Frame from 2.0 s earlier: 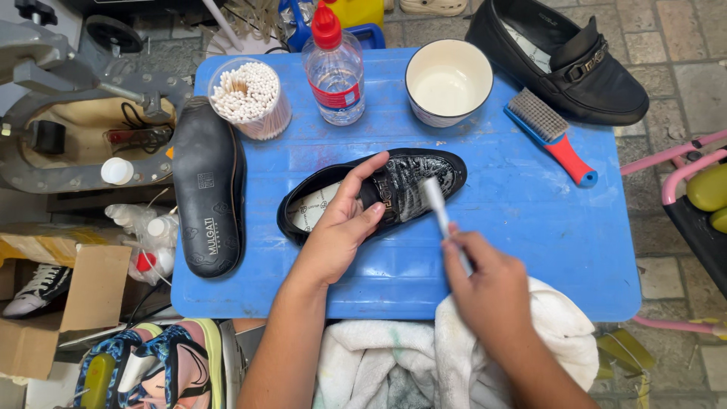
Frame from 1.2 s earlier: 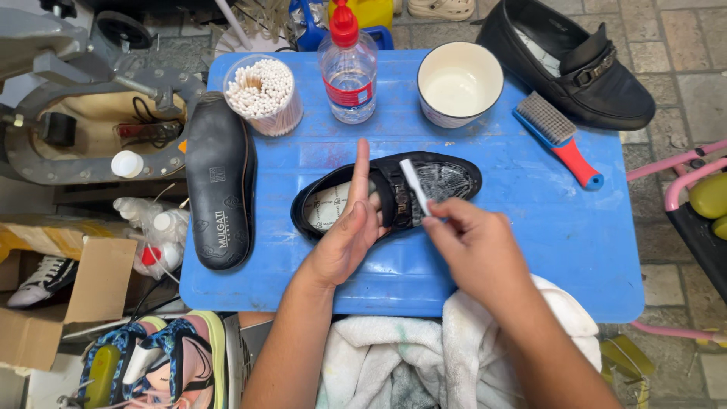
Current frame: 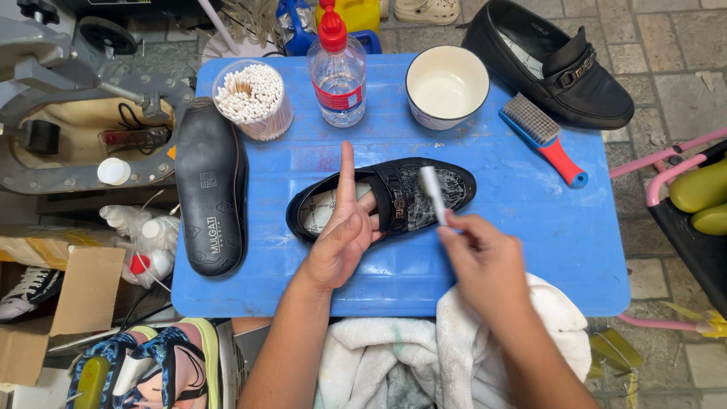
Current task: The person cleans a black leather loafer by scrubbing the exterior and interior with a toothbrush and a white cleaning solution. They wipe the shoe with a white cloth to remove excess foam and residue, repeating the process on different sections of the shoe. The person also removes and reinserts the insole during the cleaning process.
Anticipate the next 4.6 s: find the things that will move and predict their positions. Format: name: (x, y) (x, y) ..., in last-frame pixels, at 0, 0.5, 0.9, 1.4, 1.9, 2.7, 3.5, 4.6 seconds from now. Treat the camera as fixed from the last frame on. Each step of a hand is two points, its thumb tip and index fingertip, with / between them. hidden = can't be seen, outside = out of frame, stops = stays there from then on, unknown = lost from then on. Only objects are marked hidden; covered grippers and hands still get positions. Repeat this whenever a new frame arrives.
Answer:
white toothbrush: (441, 211) (421, 201) (441, 228) (472, 203) (460, 204) (475, 216) (455, 201) (530, 200)
stained white towel: (445, 352) (445, 352) (445, 352) (445, 352) (445, 352) (445, 352) (445, 352) (465, 345)
left hand: (354, 214)/(345, 148) (354, 213)/(345, 149) (354, 216)/(343, 149) (346, 216)/(339, 146) (340, 219)/(341, 145) (346, 224)/(347, 146) (348, 224)/(349, 142) (392, 196)/(374, 179)
right hand: (445, 232)/(449, 219) (422, 222)/(423, 215) (444, 252)/(447, 242) (466, 223)/(469, 214) (461, 223)/(468, 212) (470, 246)/(476, 237) (452, 223)/(460, 206) (535, 318)/(521, 288)

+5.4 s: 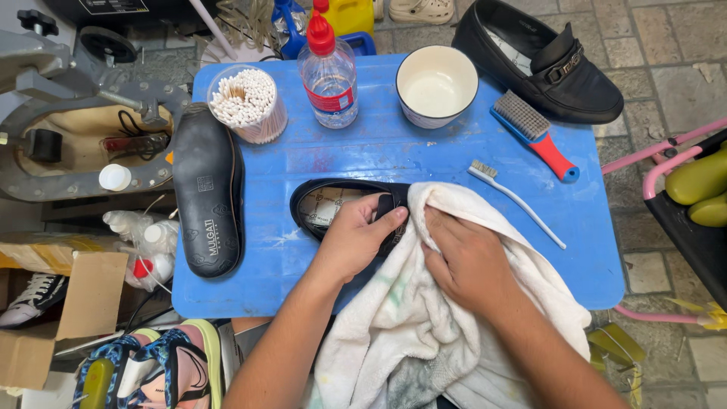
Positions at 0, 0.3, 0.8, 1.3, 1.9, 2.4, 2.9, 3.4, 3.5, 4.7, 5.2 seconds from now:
black leather loafer: (381, 207) (386, 206) (383, 218) (379, 213) (384, 208) (378, 216) (382, 225) (379, 212) (379, 212) (373, 219) (373, 221)
stained white towel: (443, 312) (443, 312) (452, 321) (473, 319) (451, 312) (448, 303) (441, 306) (452, 328) (452, 329) (447, 331) (441, 327)
left hand: (405, 211)/(413, 209) (403, 205)/(413, 207) (397, 208)/(406, 206) (376, 197)/(384, 191) (389, 191)/(404, 194) (376, 195)/(394, 197) (376, 205)/(406, 209) (362, 185)/(392, 193) (365, 185)/(394, 192) (370, 222)/(367, 217) (374, 233)/(374, 216)
right hand: (429, 249)/(425, 208) (438, 266)/(426, 228) (477, 294)/(450, 270) (558, 242)/(532, 217) (441, 272)/(430, 233) (467, 250)/(470, 218) (434, 257)/(438, 231) (450, 301)/(440, 289) (451, 299)/(440, 286) (480, 278)/(459, 269) (518, 210)/(528, 195)

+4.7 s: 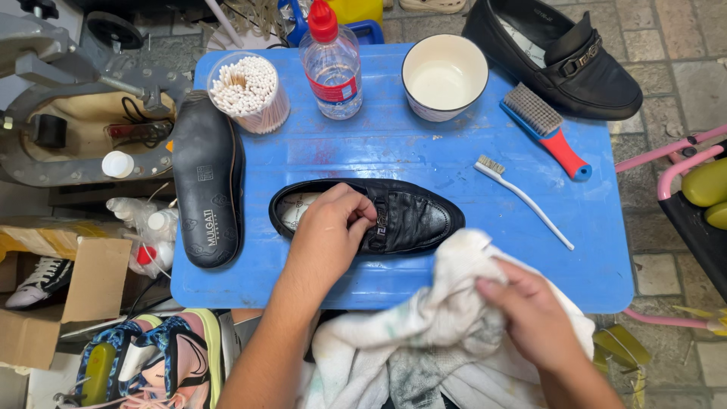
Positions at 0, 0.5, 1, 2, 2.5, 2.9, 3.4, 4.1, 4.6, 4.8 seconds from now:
white toothbrush: (526, 200) (524, 198) (489, 110) (424, 219) (393, 238) (405, 238) (380, 240) (384, 230) (396, 225) (392, 232)
left hand: (370, 220)/(366, 215) (373, 232)/(374, 214) (375, 223)/(373, 215) (368, 219)/(367, 214) (358, 199)/(364, 209) (359, 195)/(363, 210) (359, 193)/(364, 209) (355, 193)/(366, 209) (355, 186)/(364, 202) (353, 184)/(361, 197)
right hand: (482, 280)/(461, 270) (524, 211)/(536, 195) (501, 123)/(509, 108) (465, 236)/(463, 225) (421, 251)/(422, 242) (431, 244)/(429, 235) (417, 259)/(412, 245) (433, 257)/(414, 231) (432, 241)/(423, 230) (429, 249)/(418, 232)

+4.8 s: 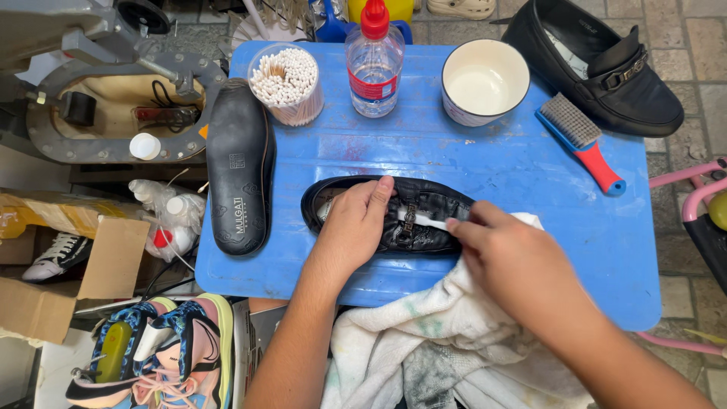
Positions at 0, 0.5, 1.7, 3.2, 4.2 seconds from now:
white toothbrush: (442, 225) (450, 216) (455, 242) stops
left hand: (387, 176)/(389, 190) (389, 177)/(388, 193) (380, 181)/(383, 194) (377, 197)/(386, 190) (382, 194)/(386, 191)
right hand: (461, 247)/(450, 229) (463, 230)/(456, 216) (465, 250)/(459, 238) (470, 257)/(457, 238) (475, 258)/(461, 241)

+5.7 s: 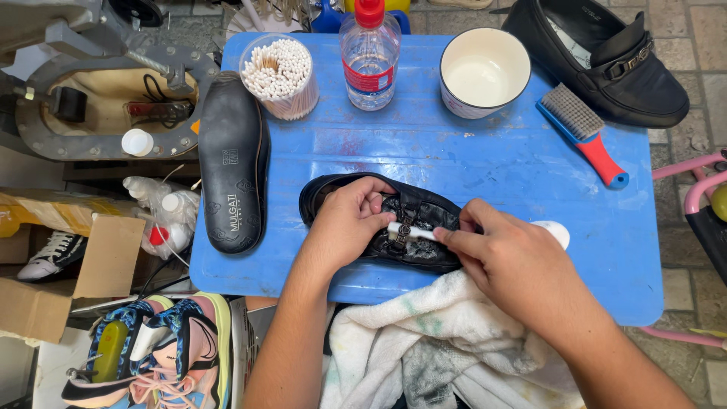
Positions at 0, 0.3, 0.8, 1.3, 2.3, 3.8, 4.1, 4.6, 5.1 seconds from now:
white toothbrush: (429, 235) (427, 238) (546, 190) (558, 192) stops
stained white towel: (454, 343) (454, 343) (454, 343) (454, 343) (453, 317) (441, 312) (441, 314) stops
left hand: (393, 220)/(391, 195) (391, 209)/(390, 196) (377, 187)/(389, 193) (387, 196)/(390, 193) (394, 229)/(389, 206) (367, 209)/(380, 194) (372, 216)/(382, 205) (374, 194)/(394, 200) (369, 193)/(394, 198)
right hand: (451, 253)/(441, 241) (448, 255)/(438, 244) (569, 223)/(555, 197) (579, 230)/(595, 240) (418, 295)/(429, 247) (406, 289)/(426, 251) (417, 296)/(423, 273) (409, 301)/(417, 276) (402, 297)/(412, 265)

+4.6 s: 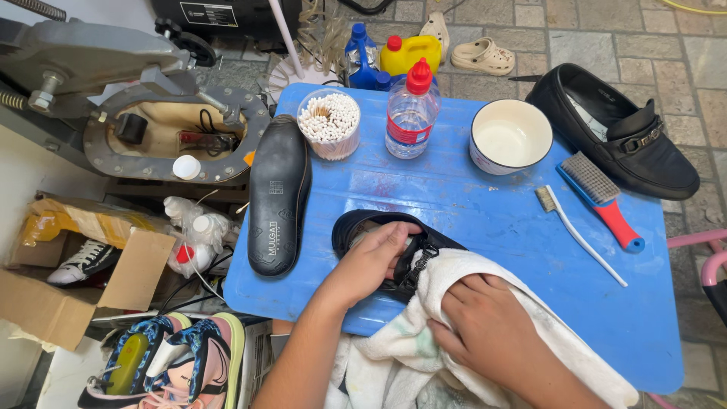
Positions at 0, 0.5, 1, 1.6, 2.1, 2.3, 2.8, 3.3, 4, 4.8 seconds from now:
left hand: (405, 228)/(421, 234) (401, 226)/(421, 232) (401, 227)/(416, 231) (404, 224)/(413, 224) (405, 225)/(416, 227) (407, 226)/(418, 228) (417, 244)/(419, 228) (417, 252)/(421, 229) (412, 244)/(425, 235) (407, 210)/(430, 235)
right hand: (433, 331)/(441, 307) (426, 326)/(437, 296) (458, 326)/(454, 307) (576, 337)/(574, 317) (568, 343)/(567, 319) (529, 347)/(529, 318) (450, 322)/(469, 290) (441, 321)/(458, 286) (441, 326)/(433, 301) (455, 328)/(456, 297)

